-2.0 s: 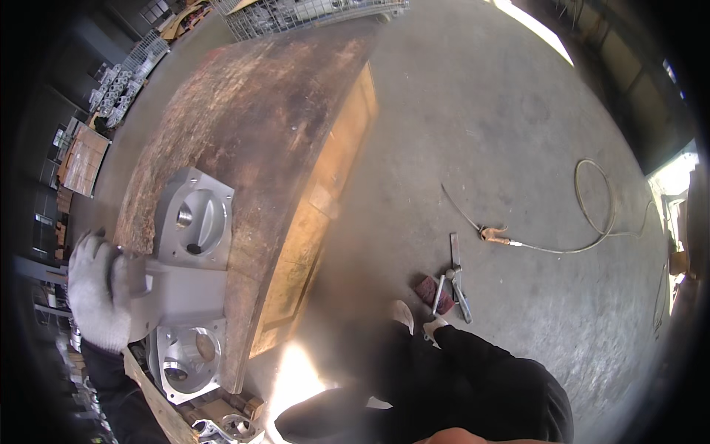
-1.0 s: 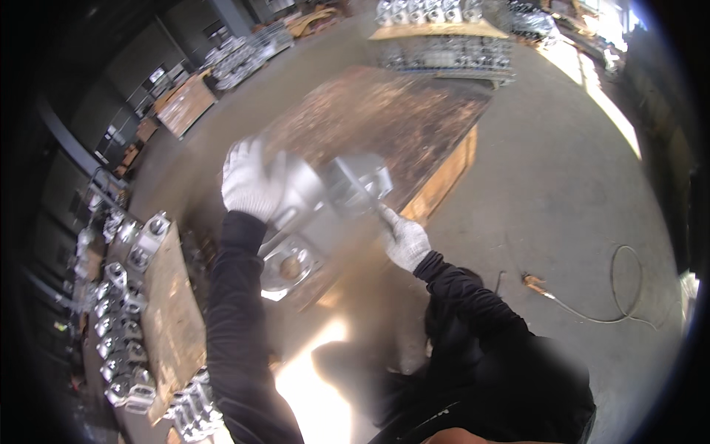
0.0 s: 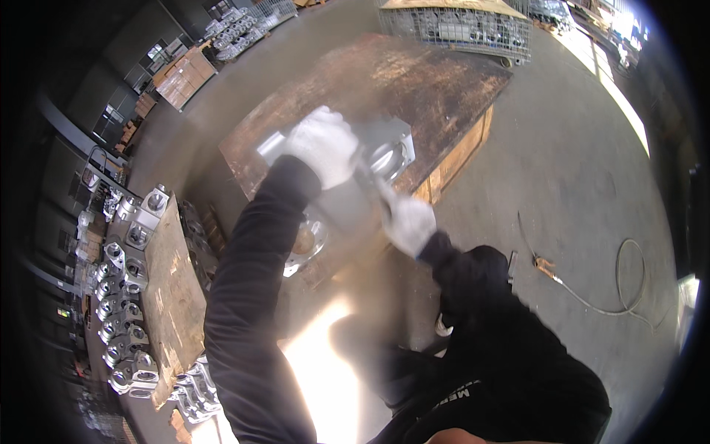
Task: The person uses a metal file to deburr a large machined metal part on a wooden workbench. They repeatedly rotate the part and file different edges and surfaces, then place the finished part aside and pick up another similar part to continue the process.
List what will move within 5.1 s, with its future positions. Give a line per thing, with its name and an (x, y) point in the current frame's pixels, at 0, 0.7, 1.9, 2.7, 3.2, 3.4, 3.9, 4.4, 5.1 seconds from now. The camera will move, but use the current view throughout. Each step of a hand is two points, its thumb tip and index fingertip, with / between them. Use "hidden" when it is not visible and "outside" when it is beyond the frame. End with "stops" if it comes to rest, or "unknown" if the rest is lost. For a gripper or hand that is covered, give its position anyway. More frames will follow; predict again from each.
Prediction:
large machined metal part: (342, 194) (337, 197) (335, 193) (335, 196) (332, 198) (334, 198) (334, 193) (336, 191) (340, 179)
metal hand file: (373, 183) (379, 140) (396, 137) (398, 159) (404, 140) (408, 131) (412, 143) (393, 127) (381, 121)
left hand: (356, 148)/(340, 148) (355, 154)/(338, 157) (272, 130)/(267, 134) (258, 135)/(254, 139) (265, 134)/(266, 144) (266, 133)/(268, 142) (259, 137)/(259, 142) (258, 135)/(265, 146) (256, 141)/(263, 143)
right hand: (383, 206)/(377, 174) (398, 187)/(397, 155) (409, 180)/(411, 144) (406, 200)/(409, 171) (423, 191)/(417, 152) (425, 173)/(424, 144) (435, 164)/(422, 150) (425, 151)/(410, 136) (420, 148)/(404, 132)

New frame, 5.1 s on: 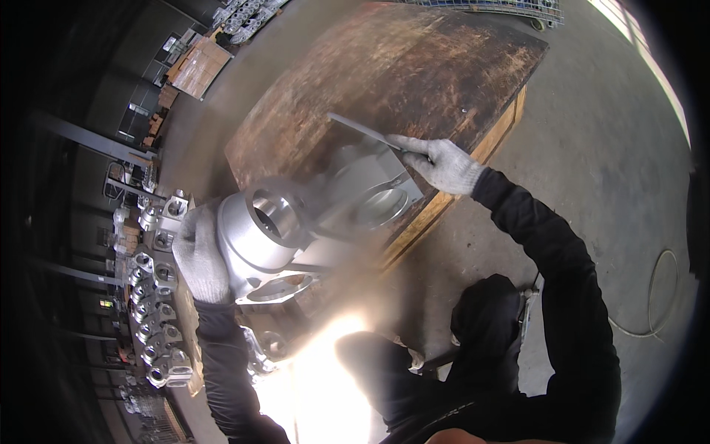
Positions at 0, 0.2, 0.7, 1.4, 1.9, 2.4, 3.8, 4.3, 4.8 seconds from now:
large machined metal part: (311, 228) (310, 229) (308, 226) (295, 224) (295, 273) (301, 322) (319, 307) (315, 307) (309, 272)
metal hand file: (368, 132) (379, 139) (369, 129) (372, 125) (395, 136) (374, 154) (326, 217) (324, 228) (383, 261)
left hand: (204, 208)/(217, 201) (203, 208)/(216, 204) (203, 210)/(216, 205) (204, 167)/(214, 165) (239, 260)/(236, 249) (324, 358)/(319, 348) (365, 374)/(365, 370) (361, 365)/(360, 360) (244, 289)/(242, 272)
right hand: (420, 165)/(400, 143) (415, 159)/(398, 140) (411, 157)/(395, 137) (395, 143)/(390, 135) (426, 151)/(415, 139) (405, 180)/(395, 159) (365, 240)/(340, 222) (350, 252)/(331, 228) (390, 279)/(376, 251)

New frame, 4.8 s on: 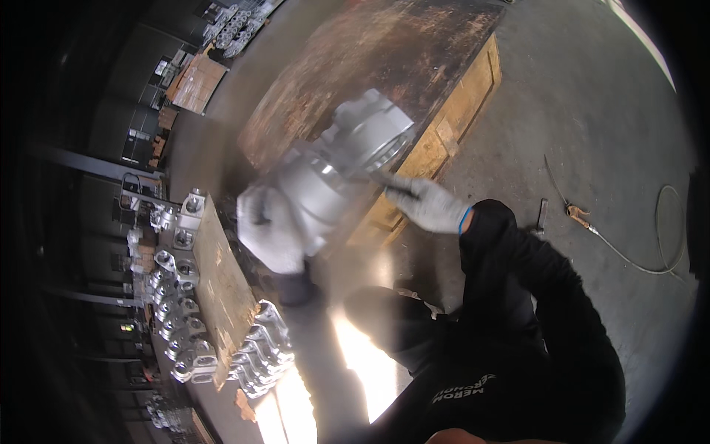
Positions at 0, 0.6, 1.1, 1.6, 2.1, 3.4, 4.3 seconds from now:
large machined metal part: (322, 178) (313, 168) (311, 166) (309, 166) (308, 167) (305, 167) (314, 162)
metal hand file: (383, 181) (323, 176) (327, 174) (330, 160) (315, 137) (279, 123) (300, 148)
left hand: (270, 194)/(268, 185) (236, 145)/(245, 142) (236, 145)/(246, 145) (240, 147)/(248, 146) (241, 145)/(248, 144) (243, 142)/(239, 143) (264, 126)/(264, 127)
right hand: (391, 196)/(376, 174) (320, 198)/(319, 182) (333, 170)/(322, 181) (336, 161)/(327, 157) (324, 141)/(318, 148) (317, 135)/(299, 124) (305, 184)/(302, 136)

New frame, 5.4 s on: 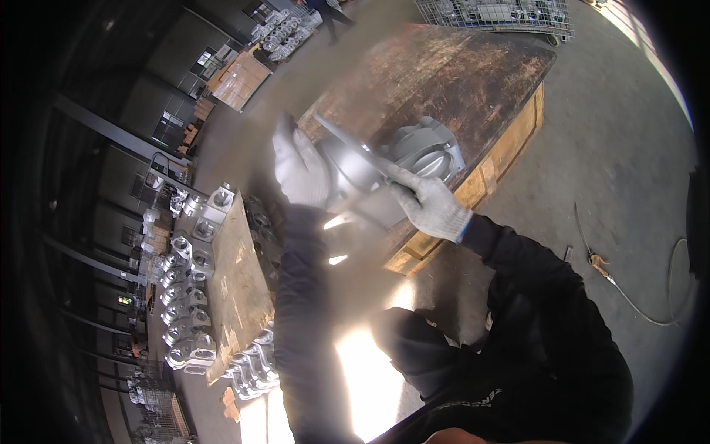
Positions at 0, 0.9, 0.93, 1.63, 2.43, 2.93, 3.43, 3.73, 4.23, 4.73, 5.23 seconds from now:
large machined metal part: (372, 186) (377, 181) (376, 180) (394, 182) (378, 178) (371, 179) (364, 185) stops
metal hand file: (357, 147) (348, 138) (355, 146) (386, 166) (381, 193) (379, 170) (373, 161) (369, 155) (356, 142) (347, 128) (357, 140)
left hand: (298, 133)/(284, 115) (302, 133)/(278, 117) (303, 133)/(279, 117) (375, 131)/(358, 127) (307, 124)/(305, 135) (310, 125)/(313, 137) (314, 122)/(314, 141) (314, 121)/(316, 138) (310, 119)/(318, 139) (302, 119)/(297, 119) (303, 121)/(276, 113)
right hand: (403, 201)/(387, 175) (394, 182)/(375, 154) (392, 181)/(373, 153) (389, 164)/(377, 163) (387, 205)/(379, 192) (379, 206)/(378, 185) (379, 207)/(380, 176) (379, 200)/(376, 167) (391, 187)/(378, 159) (399, 176)/(381, 153) (394, 159)/(374, 140)

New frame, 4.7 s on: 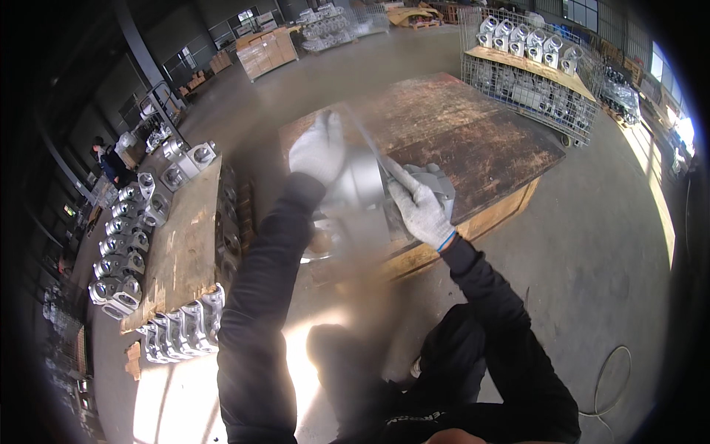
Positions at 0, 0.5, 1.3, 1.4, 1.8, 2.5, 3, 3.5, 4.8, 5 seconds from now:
large machined metal part: (366, 200) (369, 199) (390, 203) (388, 202) (361, 205) (350, 234) (357, 254) (361, 256) stops
metal hand file: (372, 144) (377, 159) (380, 217) (378, 210) (387, 170) (362, 207) (352, 265) (356, 262) (346, 292) (373, 281)
left hand: (335, 117)/(326, 114) (336, 119)/(312, 99) (407, 152)/(384, 156) (406, 139)/(384, 141) (304, 176)/(297, 166) (375, 279)/(364, 260) (384, 316)/(378, 302) (399, 320)/(391, 305) (400, 320)/(389, 303) (394, 320)/(383, 303)
right hand: (400, 206)/(390, 179) (403, 191)/(391, 166) (382, 228)/(374, 213) (375, 227)/(371, 210) (372, 221)/(382, 191) (399, 210)/(386, 200) (384, 252)/(377, 248) (396, 259)/(381, 249) (394, 282)/(379, 276) (403, 288)/(386, 280)

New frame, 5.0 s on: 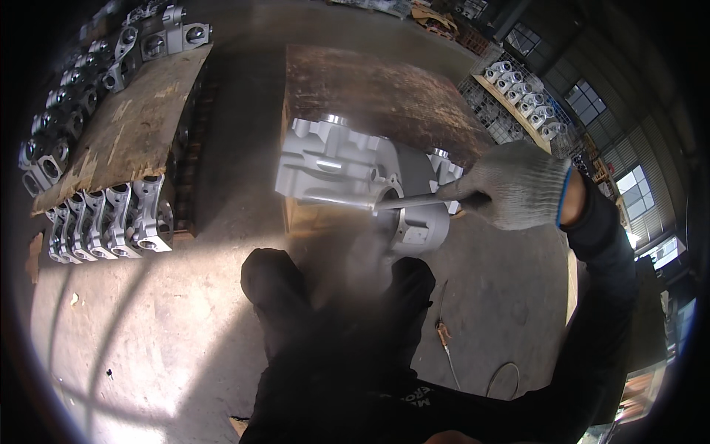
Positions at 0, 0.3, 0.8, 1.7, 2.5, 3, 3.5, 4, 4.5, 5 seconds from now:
large machined metal part: (372, 183) (369, 182) (367, 180) (366, 182) (364, 176) (369, 169) (373, 166) (371, 159) (370, 144) (372, 139)
metal hand file: (422, 200) (406, 210) (400, 194) (396, 216) (378, 200) (407, 183) (405, 158) (387, 139) (407, 113) (391, 76)
left hand: (381, 253)/(377, 234) (382, 251)/(377, 227) (380, 248)/(375, 227) (379, 251)/(376, 228) (385, 233)/(378, 216) (392, 219)/(383, 206) (388, 197)/(384, 184) (397, 173)/(393, 168) (400, 132)/(397, 133) (401, 117)/(394, 111)
right hand: (453, 212)/(432, 203) (447, 219)/(423, 208) (442, 205)/(417, 191) (437, 222)/(415, 213) (439, 194)/(425, 191) (445, 194)/(427, 180) (441, 182)/(420, 162) (444, 169)/(418, 148) (439, 147)/(419, 119) (422, 99)/(410, 88)

